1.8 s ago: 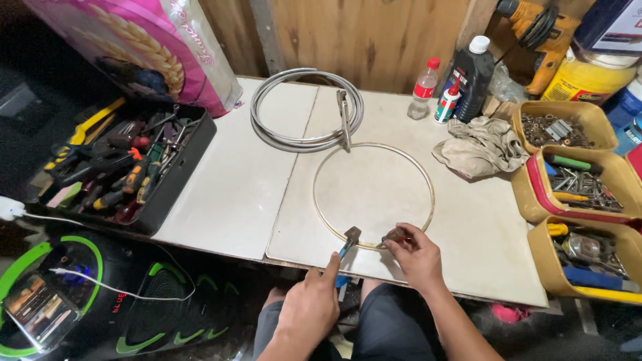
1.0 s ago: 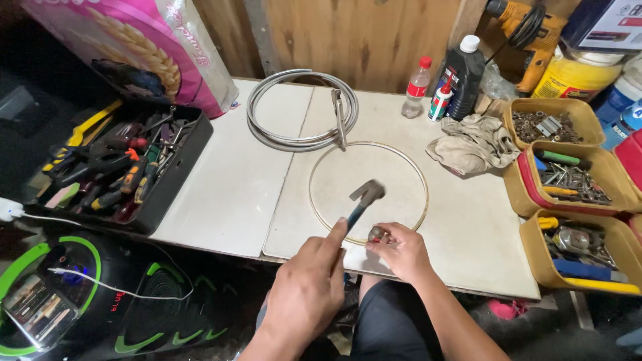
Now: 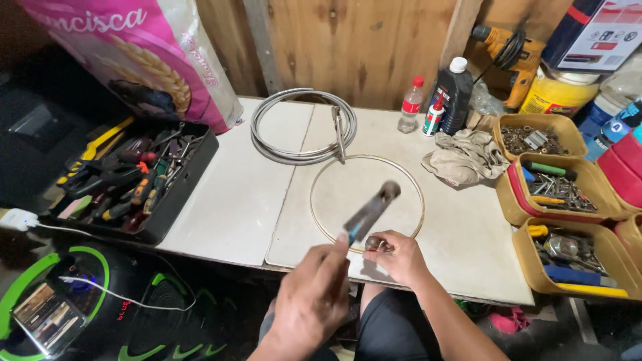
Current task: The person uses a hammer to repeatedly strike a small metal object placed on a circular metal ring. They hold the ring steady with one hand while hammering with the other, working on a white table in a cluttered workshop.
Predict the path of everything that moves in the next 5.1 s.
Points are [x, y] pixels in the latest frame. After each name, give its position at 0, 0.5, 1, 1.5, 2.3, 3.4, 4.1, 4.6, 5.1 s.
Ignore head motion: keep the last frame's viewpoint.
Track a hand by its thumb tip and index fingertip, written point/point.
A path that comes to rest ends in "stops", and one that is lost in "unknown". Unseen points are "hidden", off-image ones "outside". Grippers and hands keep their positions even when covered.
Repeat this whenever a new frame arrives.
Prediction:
blue-handled claw hammer: [358, 227] [359, 242] [352, 248] [334, 252] [337, 252] [343, 254] stops
short dark-red-handled screwdriver: [373, 244] [377, 244] [374, 245] [374, 244] [395, 248] [394, 244] [392, 244] [387, 245] [380, 243]
left hand: [343, 266]/[344, 238] [344, 279]/[346, 248] [339, 283]/[341, 252] [320, 287]/[324, 256] [319, 287]/[328, 254] [335, 292]/[335, 260] [334, 290]/[334, 260] [336, 293]/[334, 260] [331, 287]/[334, 258]
right hand: [365, 256]/[368, 240] [365, 256]/[368, 243] [364, 258]/[368, 243] [363, 246]/[368, 241] [391, 252]/[398, 245] [391, 248]/[393, 237] [389, 248]/[392, 237] [387, 253]/[388, 229] [381, 254]/[376, 238]

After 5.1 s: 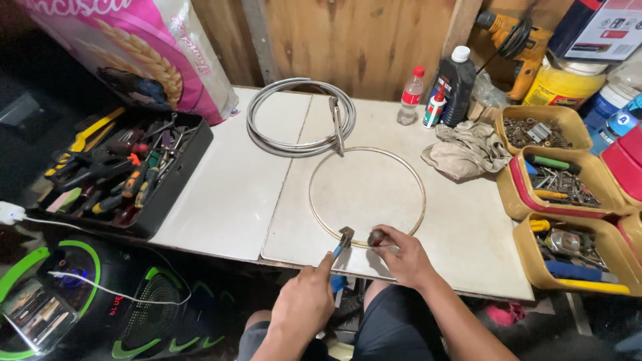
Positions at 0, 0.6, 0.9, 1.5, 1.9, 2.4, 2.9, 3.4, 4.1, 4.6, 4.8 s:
blue-handled claw hammer: [339, 249] [358, 236] [367, 244] [355, 236] [326, 242] [338, 246] [341, 244] [345, 250] stops
short dark-red-handled screwdriver: [377, 238] [373, 239] [377, 240] [373, 238] [373, 241] [392, 241] [392, 242] [392, 241] [401, 239] stops
left hand: [327, 282]/[330, 253] [341, 274]/[346, 242] [349, 287]/[356, 248] [336, 271]/[342, 242] [316, 276]/[317, 249] [324, 277]/[329, 249] [329, 276]/[332, 251] [333, 286]/[335, 256] stops
right hand: [378, 248]/[373, 233] [371, 249]/[371, 231] [372, 249]/[368, 245] [371, 251]/[368, 236] [363, 250]/[369, 233] [385, 246]/[387, 237] [385, 249]/[386, 235] [381, 245]/[388, 232] [401, 241]/[406, 227] stops

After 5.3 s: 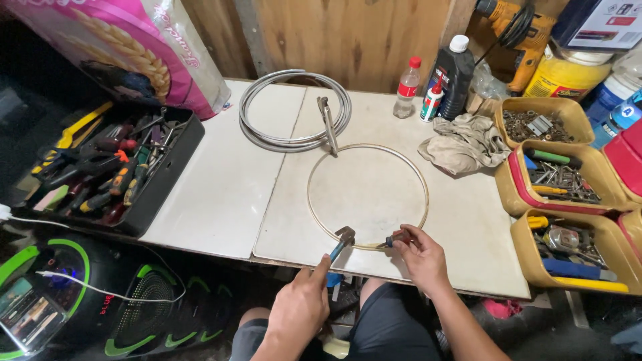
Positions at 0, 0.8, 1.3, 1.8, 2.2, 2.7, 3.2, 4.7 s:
blue-handled claw hammer: [337, 250] [335, 261] [339, 245] [362, 239] [365, 239] [363, 240] [327, 257] [333, 250]
short dark-red-handled screwdriver: [395, 239] [392, 240] [383, 240] [380, 240] [381, 239] [378, 240] [378, 243] [384, 238]
left hand: [323, 286]/[327, 256] [332, 288]/[325, 285] [338, 271]/[330, 258] [359, 265]/[348, 252] [360, 265]/[348, 254] [360, 271]/[350, 251] [326, 277]/[316, 280] [318, 283]/[319, 276]
right hand: [397, 243]/[400, 228] [387, 248]/[393, 229] [375, 252]/[379, 233] [375, 252]/[375, 237] [375, 251]/[376, 235] [374, 252]/[376, 233] [372, 256]/[374, 236] [373, 244]/[377, 237]

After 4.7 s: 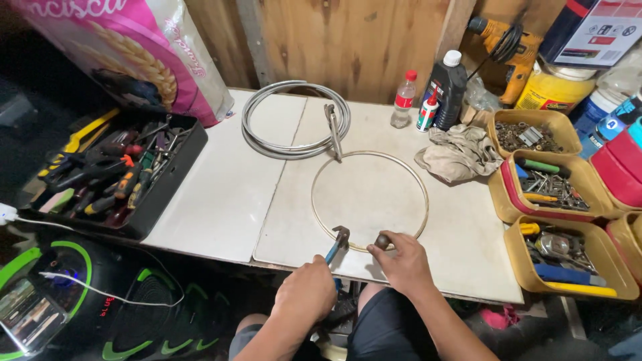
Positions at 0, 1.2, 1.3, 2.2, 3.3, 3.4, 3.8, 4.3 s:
blue-handled claw hammer: [333, 252] [332, 251] [333, 251] [332, 251] [331, 252] [334, 247] [365, 250] [364, 242]
left hand: [318, 284]/[319, 277] [317, 284]/[319, 279] [317, 283]/[319, 279] [317, 283]/[319, 279] [328, 270]/[317, 272] [332, 268]/[319, 267] [359, 273]/[347, 269] [361, 265]/[348, 265]
right hand: [371, 248]/[376, 241] [384, 235]/[390, 224] [385, 240]/[390, 231] [385, 242]/[389, 232] [373, 247]/[378, 236] [372, 247]/[375, 243] [372, 250]/[375, 243] [368, 253]/[375, 239]

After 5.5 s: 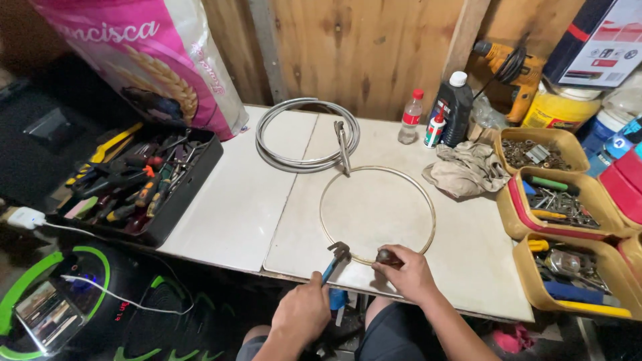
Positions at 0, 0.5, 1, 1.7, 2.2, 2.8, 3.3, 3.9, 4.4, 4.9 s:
blue-handled claw hammer: [330, 269] [337, 259] [337, 265] [337, 264] [338, 264] [338, 265] [367, 255] [363, 264] [365, 263] [339, 263]
short dark-red-handled screwdriver: [386, 258] [392, 256] [400, 256] [392, 251] [393, 251] [383, 251] [381, 254] stops
steel locking pliers: [343, 147] [343, 147] [324, 151] stops
left hand: [327, 288]/[320, 290] [321, 283]/[322, 278] [320, 291]/[322, 283] [319, 293]/[322, 285] [323, 289]/[323, 287] [325, 289]/[323, 287] [361, 283]/[357, 270] [358, 285]/[346, 282] [360, 282]/[348, 277] [339, 283]/[329, 284]
right hand: [374, 265]/[378, 253] [381, 258]/[387, 250] [401, 250]/[405, 246] [390, 251]/[395, 240] [390, 252]/[396, 241] [375, 262]/[379, 245] [370, 264]/[371, 254] [370, 267]/[371, 261] [367, 269]/[371, 258] [368, 269]/[372, 249]

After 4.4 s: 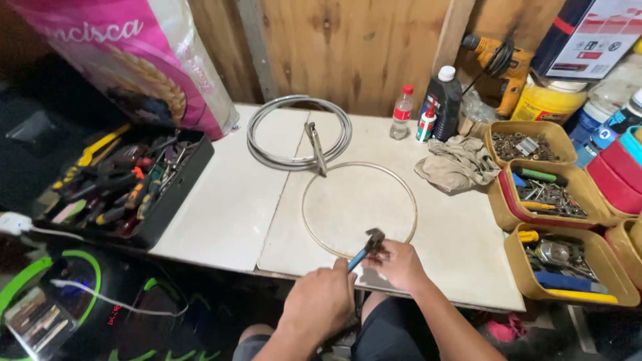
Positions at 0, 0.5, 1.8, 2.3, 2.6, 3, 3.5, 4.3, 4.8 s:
blue-handled claw hammer: [359, 258] [335, 258] stops
short dark-red-handled screwdriver: [375, 252] [372, 251] [387, 254] [390, 257] [393, 258] [388, 252] [385, 251] stops
left hand: [355, 277]/[343, 272] [334, 278]/[324, 279] [315, 288]/[318, 282] [316, 289]/[318, 283] [323, 282]/[318, 285] [324, 284]/[318, 285] stops
right hand: [362, 264]/[366, 253] [363, 263]/[367, 245] [381, 261]/[387, 240] [383, 267]/[391, 248] [387, 266]/[397, 249] [383, 259]/[387, 245] [381, 259]/[384, 246] [376, 259]/[381, 237] [384, 256]/[386, 237]

